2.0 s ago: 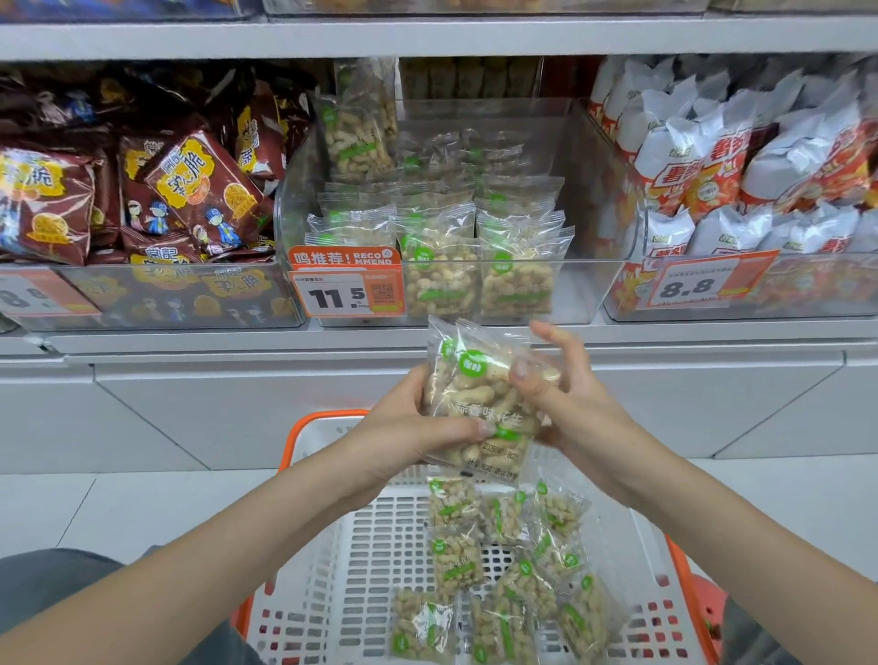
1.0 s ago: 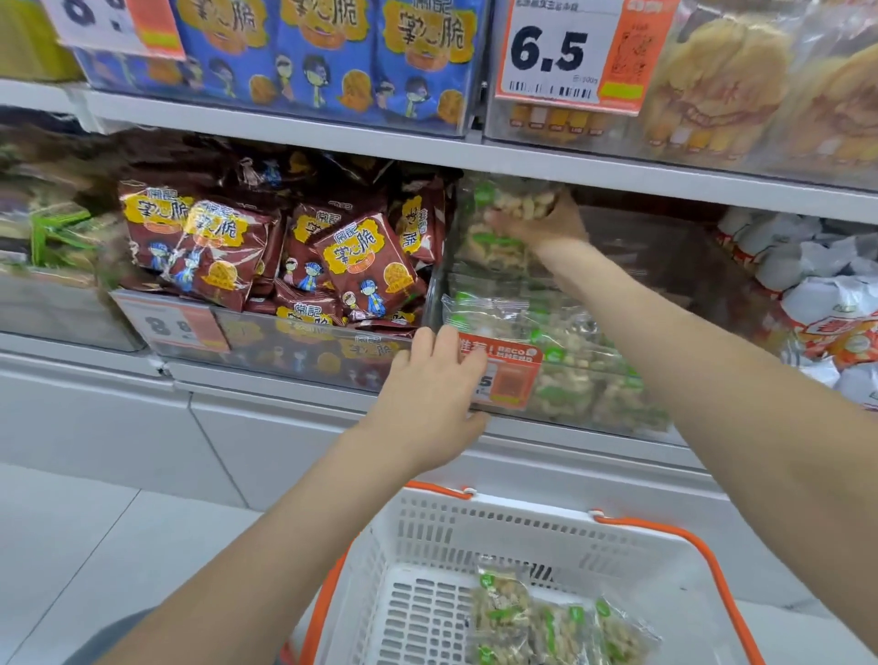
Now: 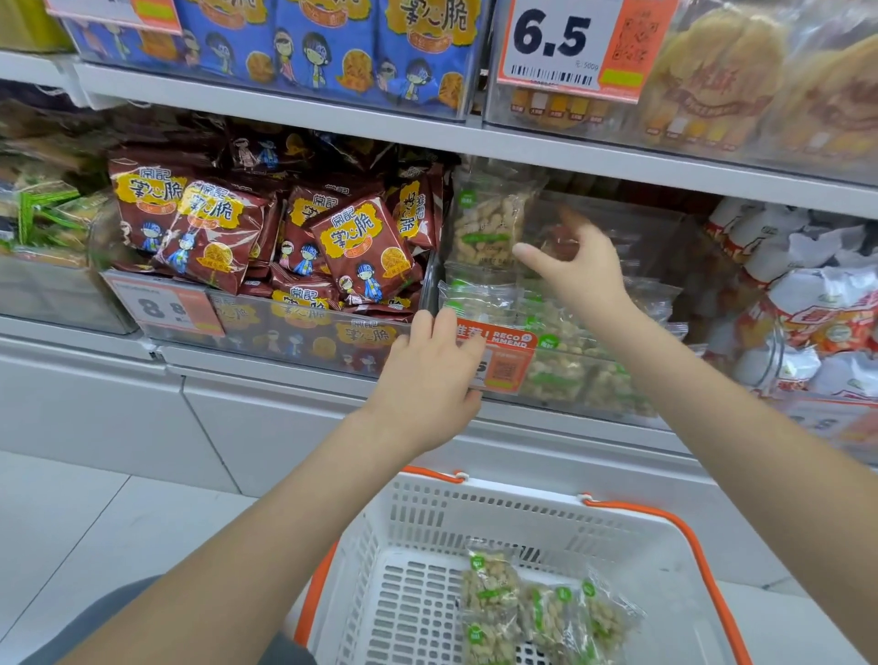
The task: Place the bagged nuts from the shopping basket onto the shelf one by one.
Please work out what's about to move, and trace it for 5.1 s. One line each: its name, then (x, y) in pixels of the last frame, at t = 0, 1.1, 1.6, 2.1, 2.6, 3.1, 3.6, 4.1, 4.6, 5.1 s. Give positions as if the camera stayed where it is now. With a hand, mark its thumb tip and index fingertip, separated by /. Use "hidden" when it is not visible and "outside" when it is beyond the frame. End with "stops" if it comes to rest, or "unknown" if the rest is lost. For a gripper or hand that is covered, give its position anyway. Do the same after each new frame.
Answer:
clear peanut bag with green label: hidden outside outside (494, 565) (555, 500) (667, 500) (626, 560) hidden hidden hidden
clear peanut bag with green label: outside outside outside (596, 600) (624, 497) (673, 492) (650, 558) (622, 493) (573, 260) (487, 239)
left hand: (482, 374)/(473, 344) outside outside (482, 603)/(476, 564) (564, 449)/(574, 429) (735, 542)/(629, 439) (648, 616)/(654, 466) (651, 612)/(597, 484) (507, 456)/(481, 408) (485, 401)/(475, 362)
right hand: (515, 242)/(559, 207) outside outside (618, 578)/(618, 572) (662, 462)/(628, 464) (719, 450)/(697, 461) (648, 646)/(618, 445) (606, 594)/(602, 463) (538, 263)/(582, 242) (455, 256)/(494, 222)

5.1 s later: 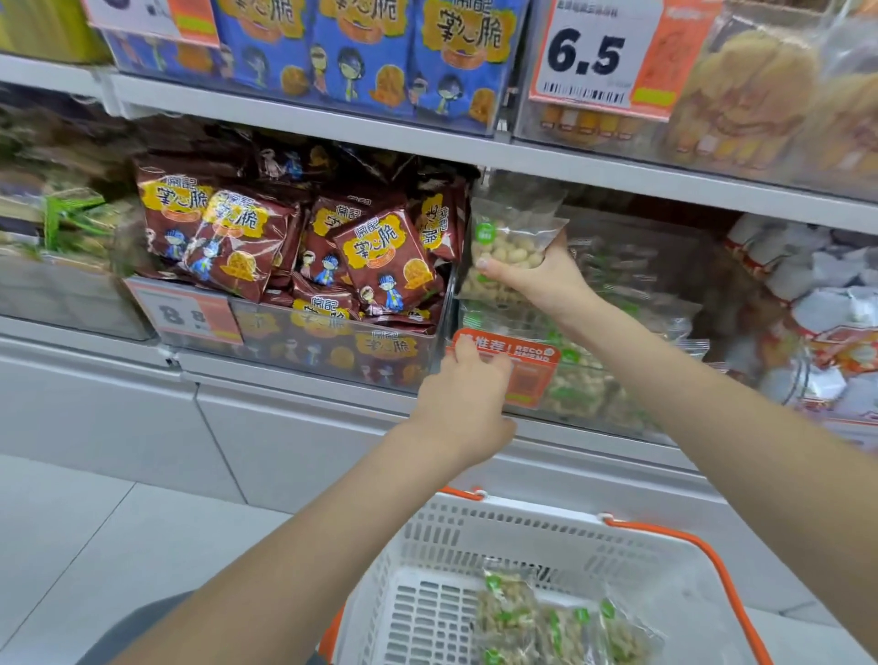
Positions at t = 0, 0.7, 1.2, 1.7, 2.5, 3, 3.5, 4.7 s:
clear peanut bag with green label: (508, 251) (499, 274) (501, 282) stops
clear peanut bag with green label: outside outside outside outside outside outside (514, 643) (652, 448)
clear peanut bag with green label: hidden hidden hidden hidden outside outside outside (675, 450)
left hand: (506, 414)/(495, 374) (507, 414)/(495, 370) (508, 411)/(495, 369) (505, 420)/(498, 382) outside/(486, 639) outside/(474, 656) (532, 634)/(504, 616) (735, 537)/(644, 392)
right hand: (477, 268)/(515, 235) (498, 258)/(540, 251) (503, 262)/(553, 253) (557, 303)/(617, 271) outside outside outside/(600, 662) (734, 478)/(759, 391)

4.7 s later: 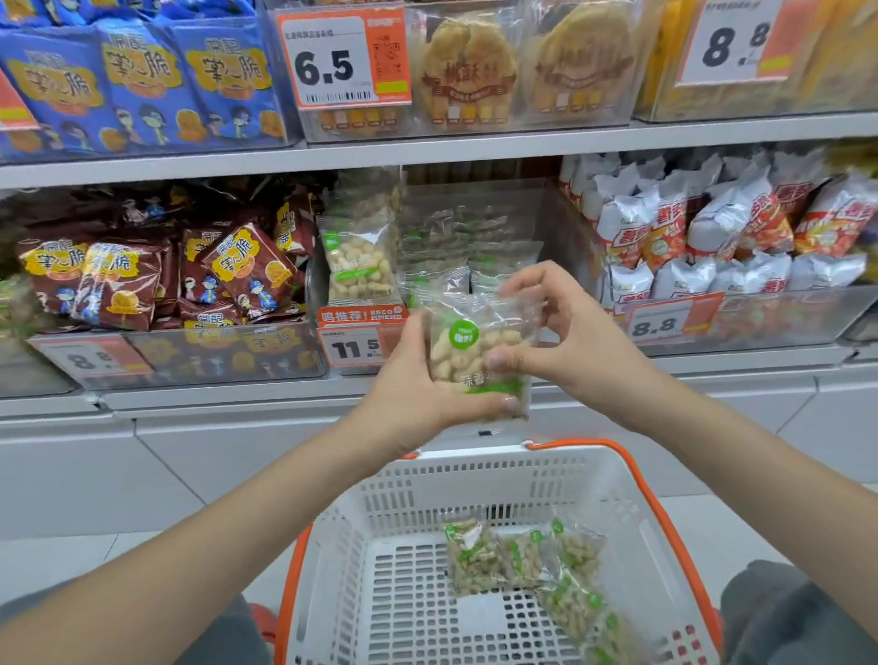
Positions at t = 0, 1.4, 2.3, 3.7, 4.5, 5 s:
clear peanut bag with green label: (480, 357) (427, 192) (435, 205) stops
clear peanut bag with green label: (473, 551) (473, 551) (473, 551) (473, 551) (478, 552) (460, 532)
left hand: (509, 404)/(450, 319) (394, 353)/(376, 320) (390, 351)/(374, 322) (452, 554)/(447, 537) (482, 541)/(461, 542) (470, 516)/(452, 502)
right hand: (477, 357)/(500, 292) (398, 190)/(435, 179) (432, 198)/(457, 181) (562, 548)/(565, 528) (536, 560)/(567, 550) (534, 552)/(545, 532)

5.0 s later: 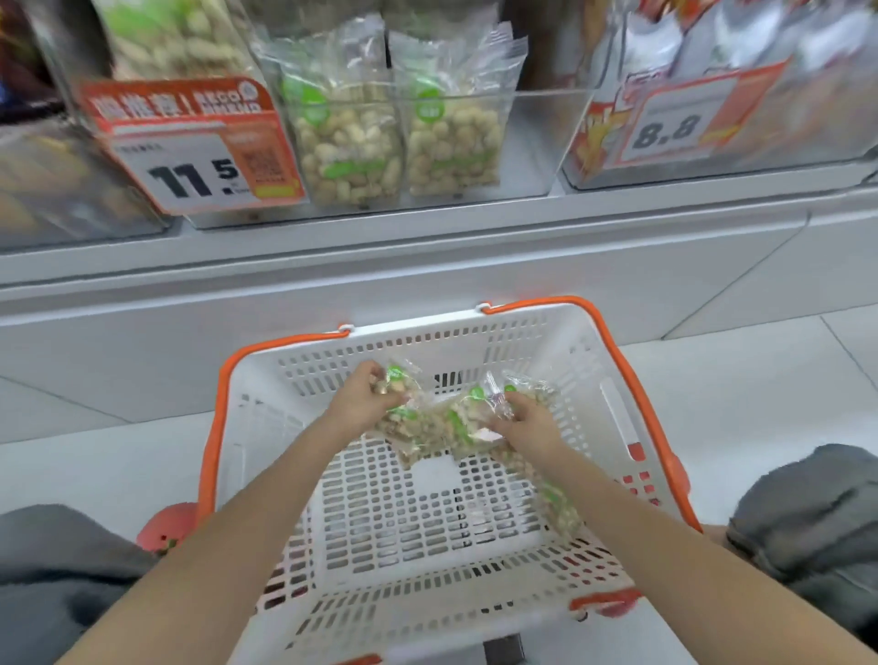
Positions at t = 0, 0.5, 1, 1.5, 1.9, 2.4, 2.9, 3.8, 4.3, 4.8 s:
clear peanut bag with green label: (402, 409) (348, 242) (364, 249) (399, 245) hidden hidden hidden hidden hidden hidden
clear peanut bag with green label: (473, 417) (454, 309) (409, 262) (422, 235) (475, 105) outside outside outside outside outside
left hand: (412, 392)/(391, 379) (329, 193)/(329, 156) (298, 147)/(402, 200) (446, 340)/(393, 193) (392, 184)/(355, 162) (306, 196)/(256, 112) (284, 202)/(255, 113) (284, 195)/(252, 114) (340, 265)/(346, 235) (403, 449)/(399, 431)
right hand: (485, 420)/(496, 397) (484, 285)/(468, 255) (448, 206)/(447, 147) (419, 236)/(461, 117) (420, 136)/(461, 70) outside outside outside (482, 123)/(509, 90) (520, 443)/(526, 412)

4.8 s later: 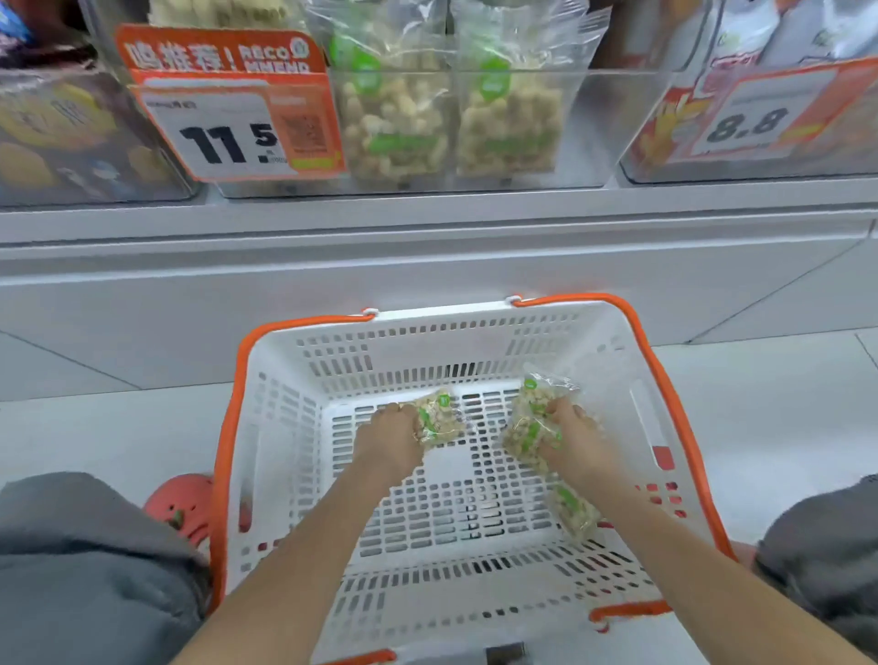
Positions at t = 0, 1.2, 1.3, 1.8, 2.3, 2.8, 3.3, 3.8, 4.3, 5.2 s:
clear peanut bag with green label: (436, 418) (423, 360) (423, 326) (408, 232) (498, 268) (460, 240) hidden hidden hidden hidden
clear peanut bag with green label: (531, 436) (514, 419) (522, 386) (540, 261) (569, 257) (541, 240) outside outside outside outside
left hand: (419, 441)/(414, 423) (420, 388)/(419, 372) (412, 365)/(415, 353) (407, 250)/(430, 225) (608, 252)/(572, 215) (558, 353)/(510, 205) (372, 203)/(304, 123) (337, 187)/(296, 122) (336, 183)/(292, 114) (372, 210)/(339, 147)
right hand: (537, 444)/(545, 412) (513, 426)/(531, 366) (522, 412)/(544, 349) (567, 277)/(611, 215) (576, 211)/(604, 131) (521, 299)/(495, 207) outside outside outside outside

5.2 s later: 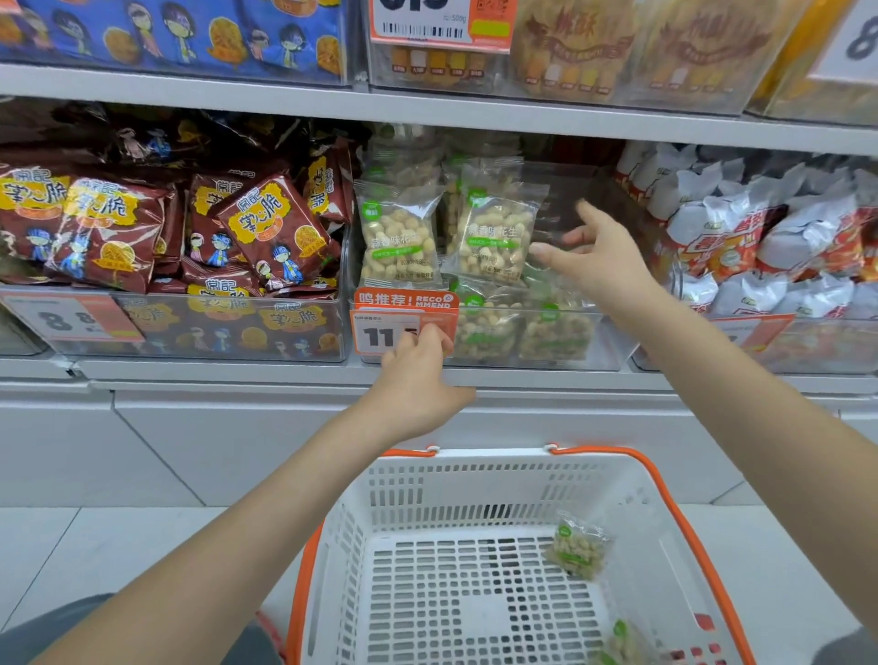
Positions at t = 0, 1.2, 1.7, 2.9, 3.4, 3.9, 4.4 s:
clear peanut bag with green label: (578, 548) (581, 544) (560, 558) (477, 385) (406, 224) (404, 241) (411, 246)
clear peanut bag with green label: (624, 646) outside (596, 630) (583, 390) (516, 223) (498, 246) (496, 247)
left hand: (475, 383)/(454, 342) (584, 557)/(557, 521) (575, 555)/(561, 552) (531, 412)/(491, 370) (402, 194)/(390, 202) (383, 225)/(393, 166) (418, 252)/(397, 195)
right hand: (528, 244)/(578, 198) outside/(594, 636) (608, 655)/(572, 599) (555, 380)/(550, 372) (500, 210)/(543, 222) (483, 251)/(533, 221) (484, 263)/(526, 230)

